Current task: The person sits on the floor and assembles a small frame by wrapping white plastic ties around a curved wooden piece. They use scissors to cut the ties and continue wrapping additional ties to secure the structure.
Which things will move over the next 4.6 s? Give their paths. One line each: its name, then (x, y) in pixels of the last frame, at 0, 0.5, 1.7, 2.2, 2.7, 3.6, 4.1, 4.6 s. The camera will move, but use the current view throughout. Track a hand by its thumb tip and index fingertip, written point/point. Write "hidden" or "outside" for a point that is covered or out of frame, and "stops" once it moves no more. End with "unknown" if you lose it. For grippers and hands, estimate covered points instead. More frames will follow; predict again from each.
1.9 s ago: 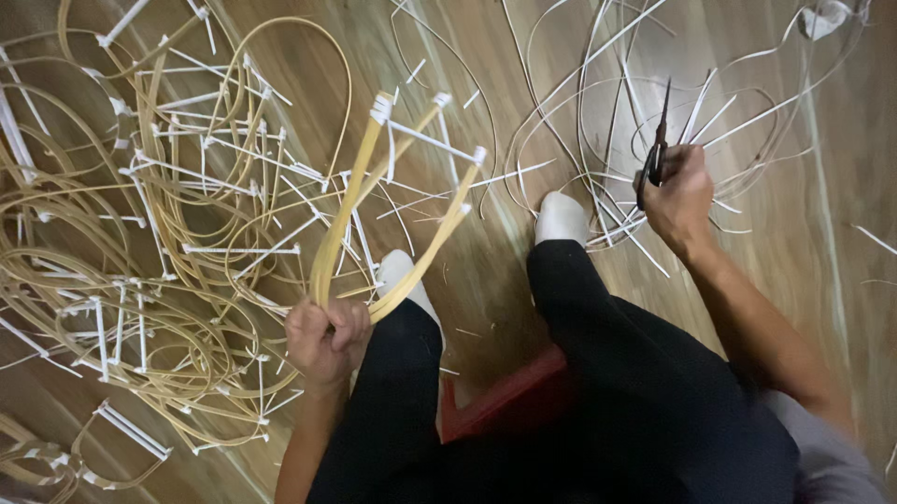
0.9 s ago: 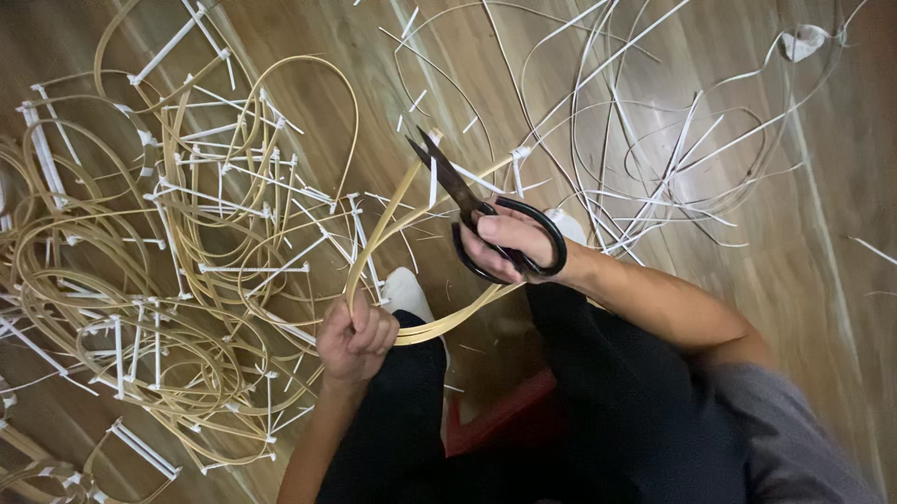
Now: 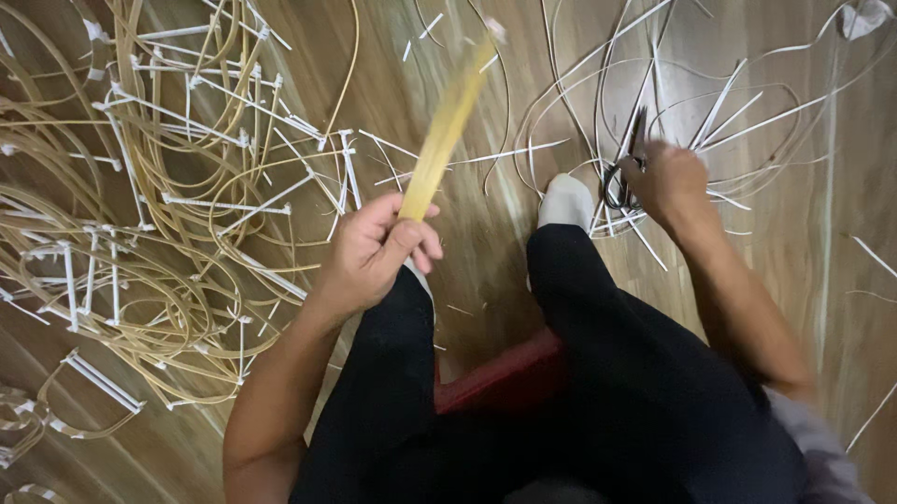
curved wooden hoop bundle with white crossbars: (443, 140) (453, 215) (456, 186) (467, 192) (464, 198) stops
black scissors: (629, 162) (628, 136) stops
left hand: (416, 221)/(435, 212) (418, 226)/(430, 246) (439, 193)/(423, 205) (459, 202)/(451, 200) (455, 206)/(440, 210) (458, 202)/(455, 212) (457, 204)/(455, 214) (452, 208)/(446, 222)
right hand: (619, 161)/(639, 149) (479, 193)/(455, 185) (476, 178)/(466, 170) (487, 192)/(475, 176) (495, 209)/(470, 187) (493, 201)/(470, 188) (491, 208)/(468, 190) (497, 212)/(471, 183)

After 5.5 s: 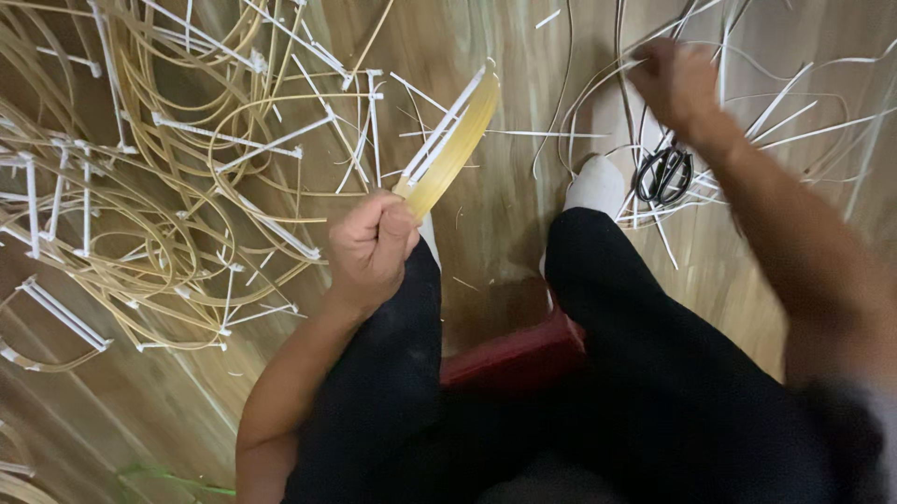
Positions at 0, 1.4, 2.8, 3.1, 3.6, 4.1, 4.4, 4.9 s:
curved wooden hoop bundle with white crossbars: (446, 157) (448, 164) (353, 113) (371, 116) (372, 113) (356, 99) (358, 103) (466, 136)
long white plastic tie: (628, 67) outside (529, 187) (536, 203) (546, 198) (544, 153) (668, 74) (472, 186)
left hand: (404, 208)/(411, 224) (402, 216)/(415, 225) (217, 152)/(241, 165) (228, 160)/(253, 169) (229, 160)/(252, 182) (211, 169)/(231, 190) (238, 182)/(262, 221) (420, 197)/(433, 203)
right hand: (622, 74)/(626, 57) outside (511, 204)/(538, 142) (516, 208)/(521, 191) (517, 211)/(519, 178) (546, 170)/(545, 151) (723, 70)/(702, 72) (494, 197)/(478, 169)

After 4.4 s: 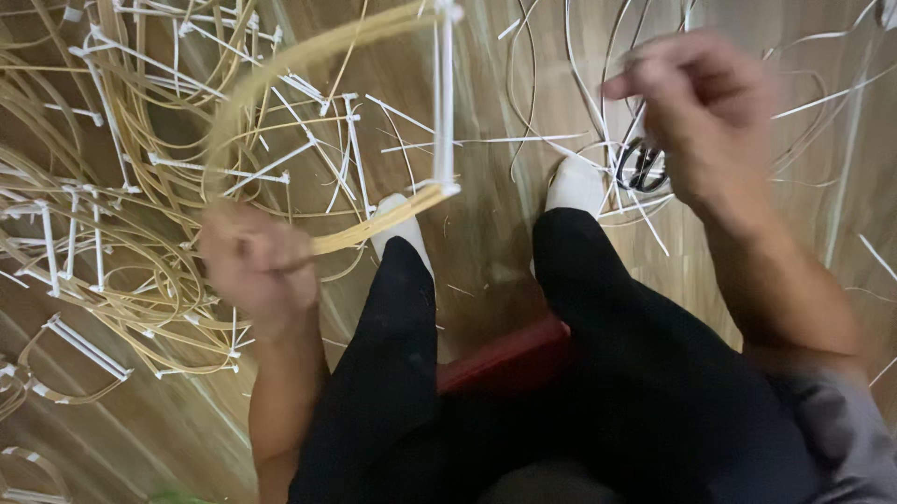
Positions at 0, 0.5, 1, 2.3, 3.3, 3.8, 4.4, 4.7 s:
curved wooden hoop bundle with white crossbars: (331, 134) (433, 156) (350, 131) (467, 172) (476, 183) (484, 189) (614, 335) (694, 434)
long white plastic tie: (605, 84) (439, 201) (433, 200) (467, 207) (465, 217) (464, 222) (570, 396) (587, 465)
left hand: (223, 215)/(246, 250) (395, 216)/(409, 221) (327, 179)/(345, 203) (447, 204)/(443, 218) (440, 211)/(445, 231) (441, 216)/(448, 239) (513, 360)/(520, 391) (510, 474)/(528, 500)
right hand: (653, 77)/(635, 80) (460, 210)/(444, 185) (512, 206)/(496, 198) (487, 222)/(490, 244) (482, 227)/(487, 245) (485, 231)/(485, 245) (627, 451)/(596, 416) (666, 479)/(623, 427)

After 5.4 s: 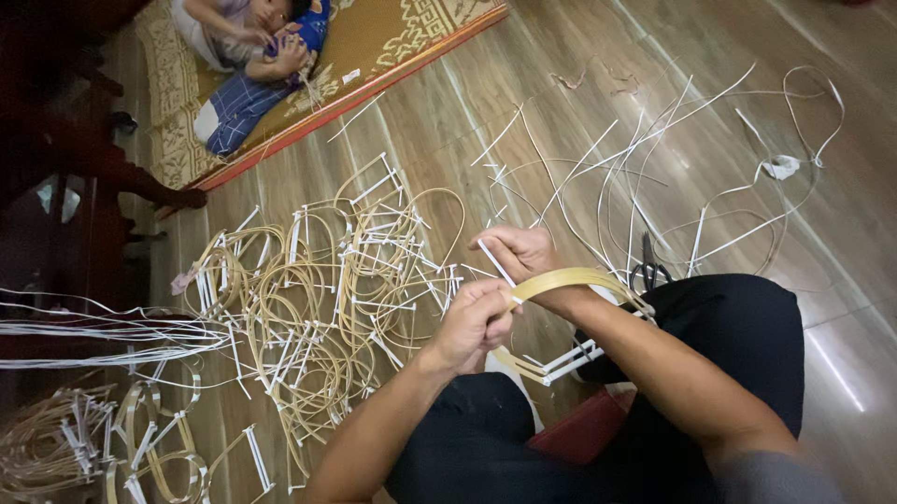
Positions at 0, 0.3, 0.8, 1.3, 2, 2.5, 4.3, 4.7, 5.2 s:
curved wooden hoop bundle with white crossbars: (561, 291) (538, 278) (449, 255) (506, 278) (498, 281) (526, 342) (374, 219) (482, 309) (522, 387)
long white plastic tie: (495, 263) (486, 263) (456, 276) (478, 309) (491, 293) (492, 296) (502, 333) (465, 364) (452, 362)
left hand: (507, 298)/(514, 311) (486, 289)/(497, 300) (475, 304)/(485, 309) (472, 284)/(480, 298) (457, 291)/(461, 303) (494, 348)/(493, 361) (341, 234)/(352, 244) (442, 339)/(443, 359) (462, 408)/(468, 433)
right hand: (484, 243)/(476, 246) (484, 265)/(477, 246) (472, 298)/(473, 269) (477, 323)/(471, 329) (509, 293)/(500, 302) (468, 216)/(461, 225) (828, 415)/(817, 357) (470, 367)/(462, 368) (443, 338)/(442, 336)

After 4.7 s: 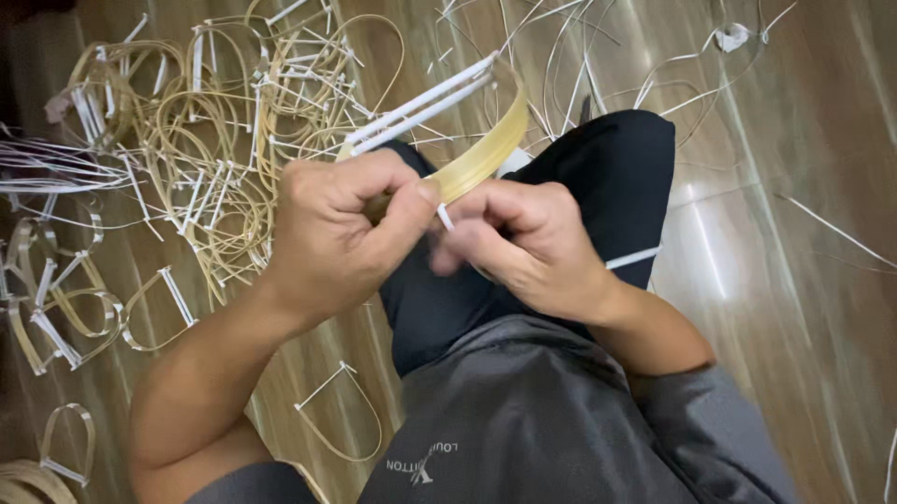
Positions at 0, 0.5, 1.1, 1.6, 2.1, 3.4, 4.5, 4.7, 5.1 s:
curved wooden hoop bundle with white crossbars: (476, 154) (511, 249) (397, 134) (311, 99) (347, 134) (427, 208) (427, 189) (417, 183) (353, 137)
long white plastic tie: (448, 221) (432, 219) (473, 243) (434, 252) (428, 251) (443, 272) (411, 239) (398, 252) (444, 275)
left hand: (424, 187)/(423, 212) (443, 268)/(446, 296) (416, 241)/(416, 236) (317, 175)/(326, 180) (286, 179)/(308, 209) (389, 248)/(399, 264) (377, 209)/(381, 225) (375, 199)/(371, 221) (290, 131)/(292, 157)
right hand: (454, 226)/(441, 229) (422, 192)/(420, 191) (479, 259)/(484, 189) (447, 274)/(443, 269) (436, 267)/(425, 239) (349, 181)/(339, 186) (435, 258)/(422, 220) (412, 285)/(408, 277) (456, 394)/(427, 383)

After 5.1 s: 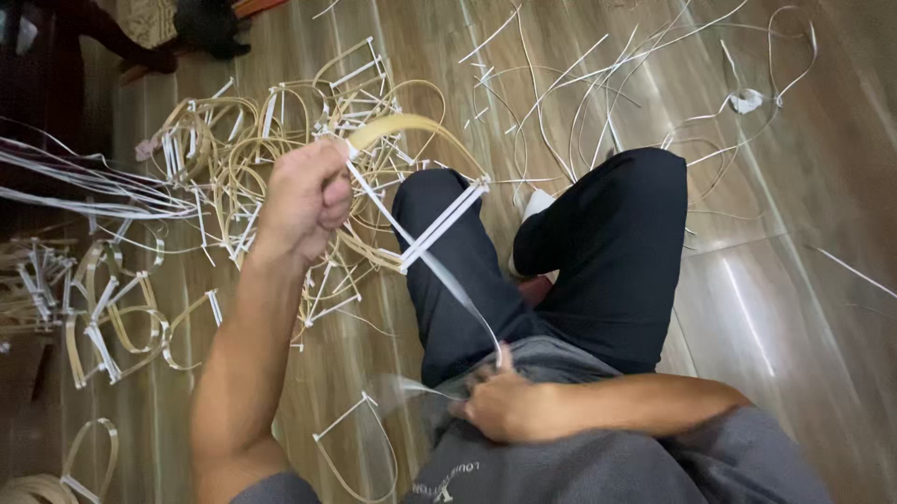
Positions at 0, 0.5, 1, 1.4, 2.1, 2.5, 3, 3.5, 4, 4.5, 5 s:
curved wooden hoop bundle with white crossbars: (395, 161) (445, 199) (456, 215) (453, 208) (431, 173) (427, 184) (445, 200) (467, 229) (452, 223) (429, 209) (440, 204)
long white plastic tie: (462, 297) (435, 262) (410, 229) (396, 210) (415, 248) (426, 283) (434, 330) (449, 332) (434, 285) (430, 282) (488, 232)
left hand: (344, 153)/(343, 174) (412, 214)/(402, 233) (410, 244)/(412, 260) (412, 236)/(424, 251) (381, 197)/(400, 209) (383, 192)/(386, 219) (407, 217)/(400, 249) (427, 257)/(433, 279) (408, 243)/(426, 259) (408, 238)/(427, 247) (392, 225)/(411, 239)
right hand: (465, 414)/(438, 401) (437, 256)/(432, 230) (408, 211)/(403, 218) (401, 216)/(406, 210) (428, 269)/(418, 233) (436, 325)/(437, 324) (459, 274)/(462, 237) (436, 234)/(425, 237) (441, 291)/(433, 259) (416, 235)/(391, 172) (520, 226)/(492, 211)

